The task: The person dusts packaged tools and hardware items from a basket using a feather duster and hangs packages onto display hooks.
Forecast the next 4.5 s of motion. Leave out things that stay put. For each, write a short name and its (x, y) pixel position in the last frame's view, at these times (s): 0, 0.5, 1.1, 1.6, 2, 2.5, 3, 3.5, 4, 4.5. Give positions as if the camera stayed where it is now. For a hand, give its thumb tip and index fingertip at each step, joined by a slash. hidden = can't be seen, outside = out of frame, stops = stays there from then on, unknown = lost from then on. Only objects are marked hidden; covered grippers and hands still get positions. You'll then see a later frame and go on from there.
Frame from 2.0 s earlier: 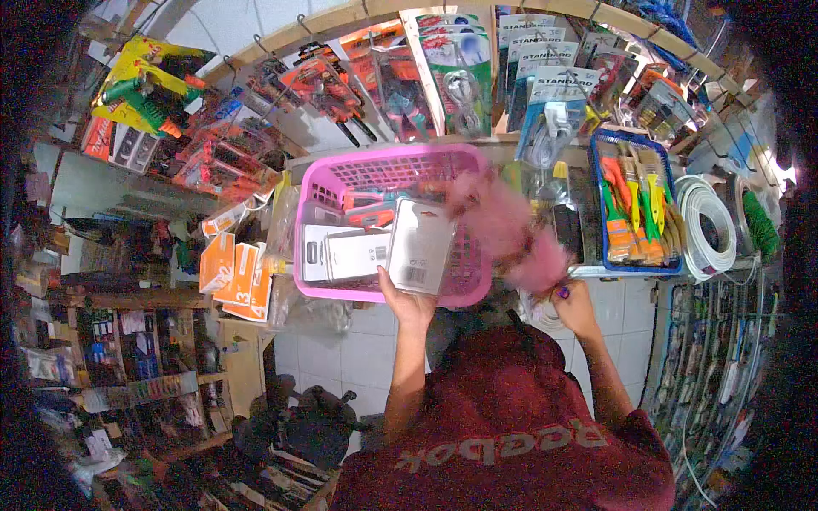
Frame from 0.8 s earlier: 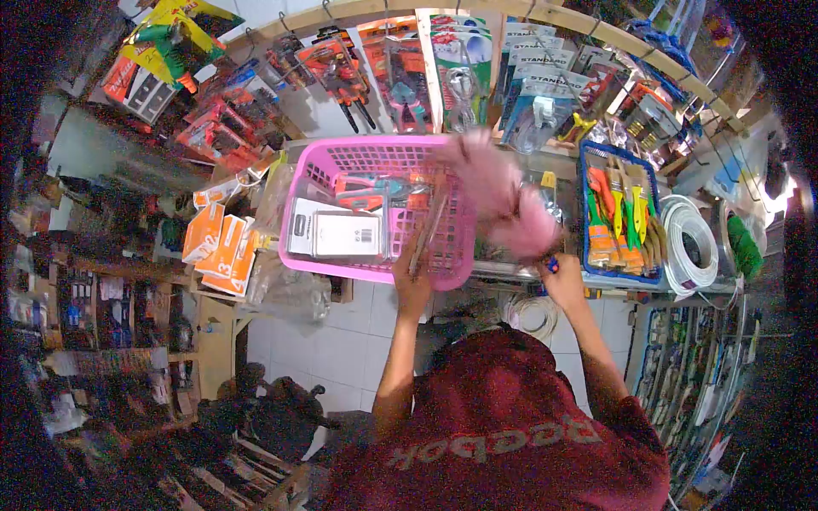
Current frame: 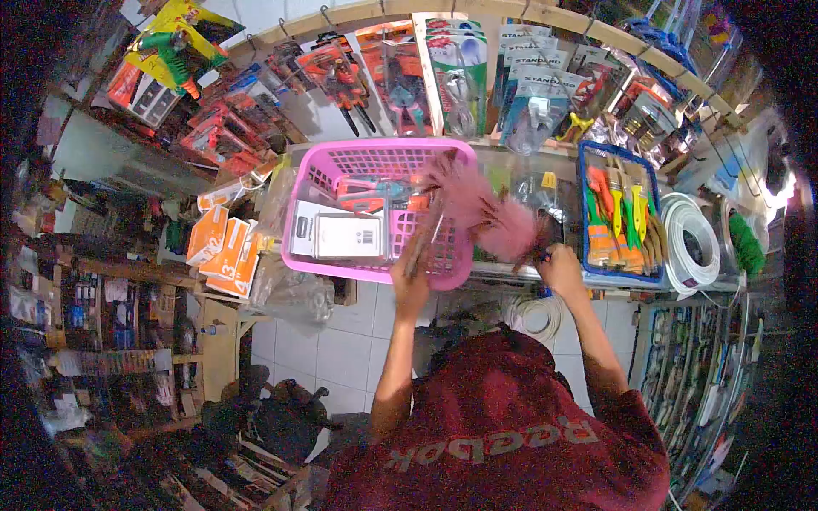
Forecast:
pink feather duster: (488, 213) (482, 210) (472, 254) (487, 209) (480, 206) (470, 210) (448, 243) (442, 270) (461, 243) (476, 218)
left hand: (424, 251)/(419, 229) (424, 253)/(415, 233) (414, 249)/(403, 230) (415, 249)/(405, 232) (419, 251)/(410, 233) (423, 250)/(412, 231) (417, 259)/(413, 239) (425, 261)/(425, 250) (418, 258)/(416, 247) (427, 255)/(421, 237)
right hand: (542, 261)/(547, 256) (534, 266)/(543, 255) (539, 279)/(548, 274) (551, 253)/(559, 244) (549, 254)/(549, 243) (541, 252)/(543, 240) (529, 273)/(531, 264) (528, 292)/(530, 287) (541, 284)/(544, 277) (546, 265)/(550, 260)

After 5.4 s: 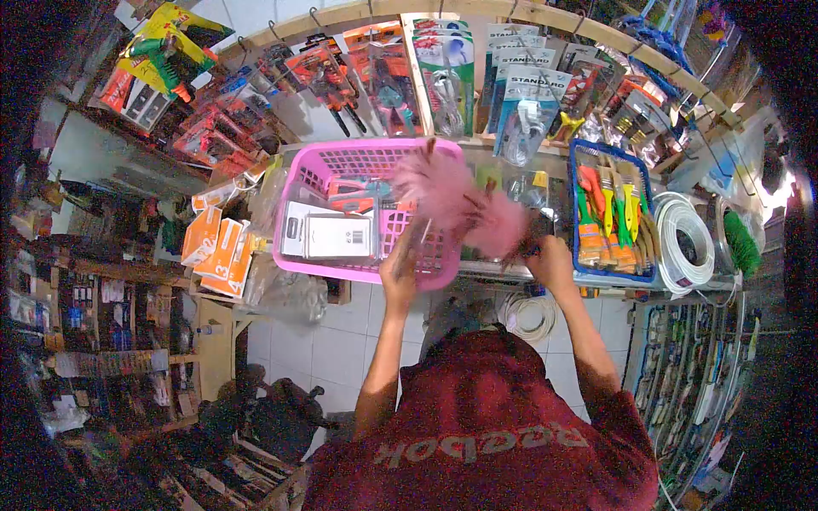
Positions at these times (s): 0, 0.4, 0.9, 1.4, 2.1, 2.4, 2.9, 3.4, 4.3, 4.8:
pink feather duster: (468, 204) (468, 211) (463, 212) (395, 249) (384, 192) (380, 201) (398, 237) (435, 233) (441, 215) (441, 230)
red and white Makita blister pack: (409, 243) (407, 239) (398, 236) (329, 228) (307, 217) (303, 214) (325, 202) (359, 184) (333, 214) (340, 220)
left hand: (416, 251)/(410, 228) (412, 251)/(407, 233) (400, 252)/(394, 235) (331, 248)/(327, 233) (303, 237)/(299, 220) (295, 234)/(298, 218) (336, 231)/(334, 220) (358, 214)/(341, 197) (342, 220)/(336, 214) (349, 223)/(348, 220)
right hand: (526, 257)/(538, 248) (525, 264)/(538, 257) (527, 260)/(539, 257) (469, 269)/(474, 262) (458, 223)/(475, 216) (450, 226)/(463, 218) (479, 253)/(498, 247) (532, 239)/(536, 227) (521, 232)/(531, 227) (520, 249)/(534, 246)

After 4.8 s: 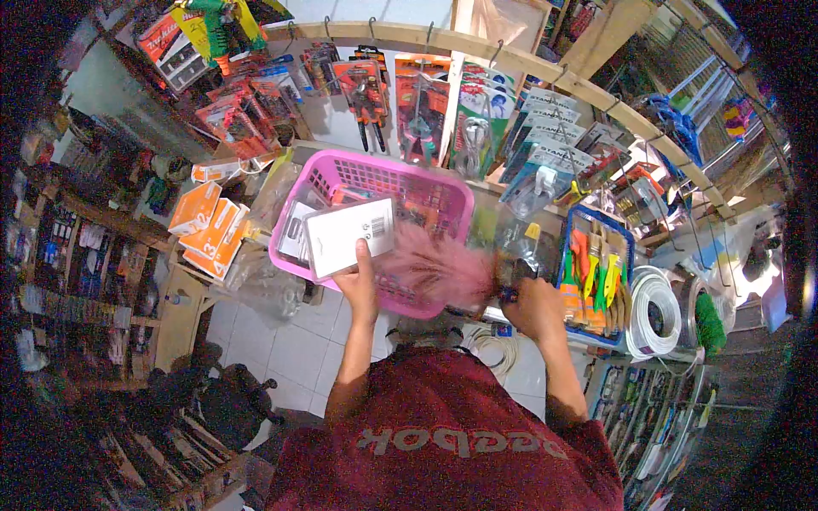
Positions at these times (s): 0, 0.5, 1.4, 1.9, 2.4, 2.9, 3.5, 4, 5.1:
pink feather duster: (442, 268) (440, 279) (439, 283) (452, 266) (433, 282) (431, 298) (442, 274) (467, 277) (423, 248)
red and white Makita blister pack: (351, 238) (367, 235) (360, 225) (355, 238) (340, 237) (343, 237) (358, 229) (424, 247) (383, 266)
left hand: (360, 244)/(358, 239) (373, 239)/(373, 230) (324, 228)/(360, 211) (318, 249)/(354, 225) (306, 253)/(339, 223) (307, 259)/(333, 225) (325, 240)/(357, 217) (381, 247)/(409, 241) (345, 251)/(377, 231)
right hand: (510, 301)/(521, 300) (505, 314)/(521, 310) (500, 331)/(511, 319) (503, 323)/(506, 313) (499, 320)/(504, 334) (496, 327)/(504, 338) (496, 324)/(502, 324) (540, 286)/(548, 276) (492, 289)/(497, 291)

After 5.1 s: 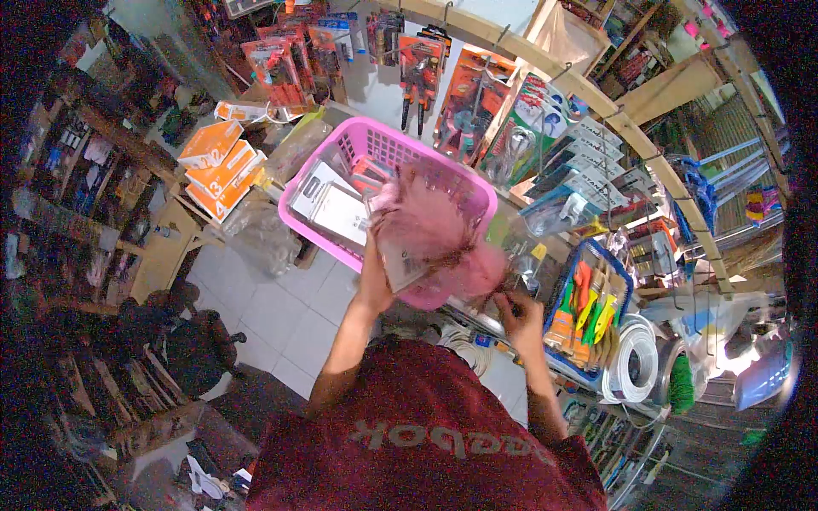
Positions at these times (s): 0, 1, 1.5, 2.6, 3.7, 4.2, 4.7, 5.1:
pink feather duster: (442, 240) (422, 253) (461, 234) (489, 246) (484, 298) (453, 291) (462, 231) (379, 250)
red and white Makita blister pack: (404, 248) (414, 225) (404, 235) (389, 234) (418, 260) (406, 244) (323, 164) (238, 62)
left hand: (370, 223)/(405, 211) (381, 239)/(400, 225) (368, 225)/(414, 216) (348, 212)/(385, 207) (414, 241)/(422, 234) (384, 231)/(406, 229) (264, 151)/(316, 139) (233, 54)/(193, 23)
right hand: (499, 298)/(503, 301) (471, 319)/(471, 320) (499, 308)/(502, 311) (563, 291)/(571, 274) (562, 297)/(563, 285) (544, 286)/(544, 272) (510, 296)/(523, 299) (425, 307)/(432, 306)

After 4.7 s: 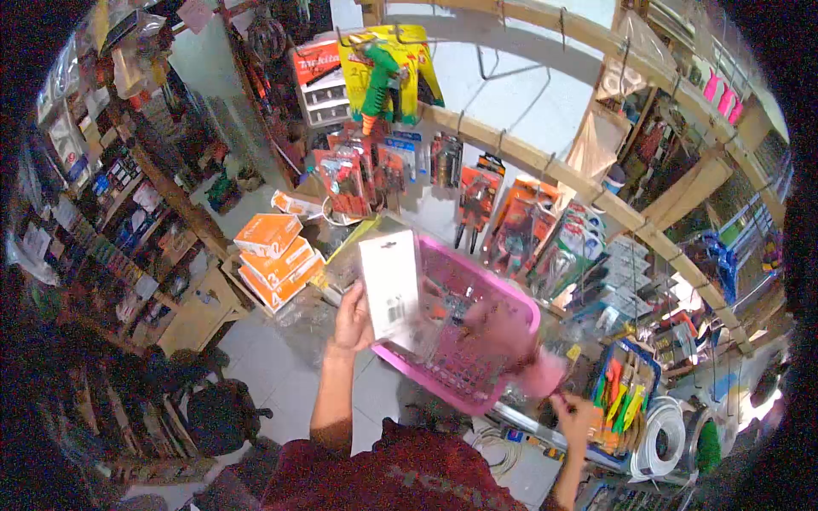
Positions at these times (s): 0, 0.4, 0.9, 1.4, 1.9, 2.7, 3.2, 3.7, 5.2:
pink feather duster: (511, 347) (435, 362) (435, 366) (442, 365) (445, 365) (447, 368) (534, 390) (529, 394) (516, 406)
red and white Makita blister pack: (391, 284) (314, 174) (299, 72) (306, 69) (319, 82) stops
red and white Makita blister pack: (412, 332) (412, 332) (412, 332) (412, 332) (412, 332) (412, 332) (412, 332) (410, 330) (460, 355)
red and white Makita blister pack: hidden hidden hidden hidden hidden hidden hidden (405, 325) (460, 352)
left hand: (357, 282)/(399, 273) (335, 189)/(290, 139) (322, 71)/(270, 40) (318, 66)/(277, 38) (336, 86)/(288, 55) (370, 95)/(313, 55) (393, 287)/(384, 264) (404, 331)/(384, 299) (462, 363)/(480, 334)
right hand: (551, 400)/(561, 402) (475, 412)/(481, 410) (478, 413)/(484, 407) (479, 411)/(481, 411) (482, 413)/(484, 415) (481, 414)/(485, 418) (487, 435)/(490, 439) (494, 440)/(494, 442) (489, 438)/(486, 437)

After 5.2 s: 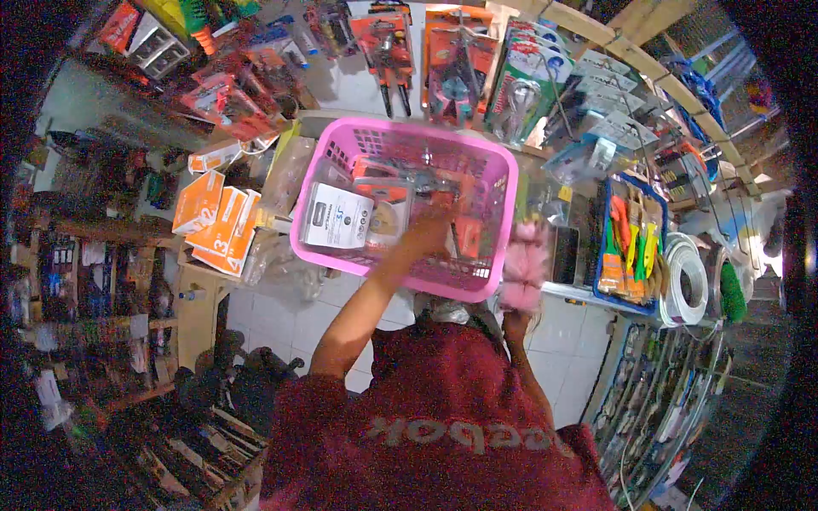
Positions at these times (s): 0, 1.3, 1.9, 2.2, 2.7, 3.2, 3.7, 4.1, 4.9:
pink feather duster: (523, 270) (575, 188) (566, 169) (544, 166) (513, 168) (529, 187) (499, 177) (516, 185) (453, 233)
red and white Makita blister pack: (441, 233) (444, 231) (503, 260) (484, 254) (466, 237) (480, 224) (451, 242) (439, 243) hidden
red and white Makita blister pack: (438, 233) (448, 243) (513, 276) (482, 261) (458, 248) (399, 245) (317, 264) (337, 278) (425, 253)
left hand: (446, 244)/(453, 204) (421, 249)/(415, 226) (508, 280)/(499, 253) (490, 274)/(475, 247) (462, 263)/(452, 240) (367, 248)/(376, 238) (291, 271)/(306, 253) (301, 287)/(334, 246) (399, 256)/(438, 223)
right hand: (507, 313)/(503, 312) (545, 270)/(541, 252) (536, 262)/(527, 246) (516, 291)/(507, 264) (479, 299)/(477, 257) (501, 273)/(472, 271) (474, 270)/(479, 260) (517, 284)/(523, 269) (512, 294)/(515, 282)

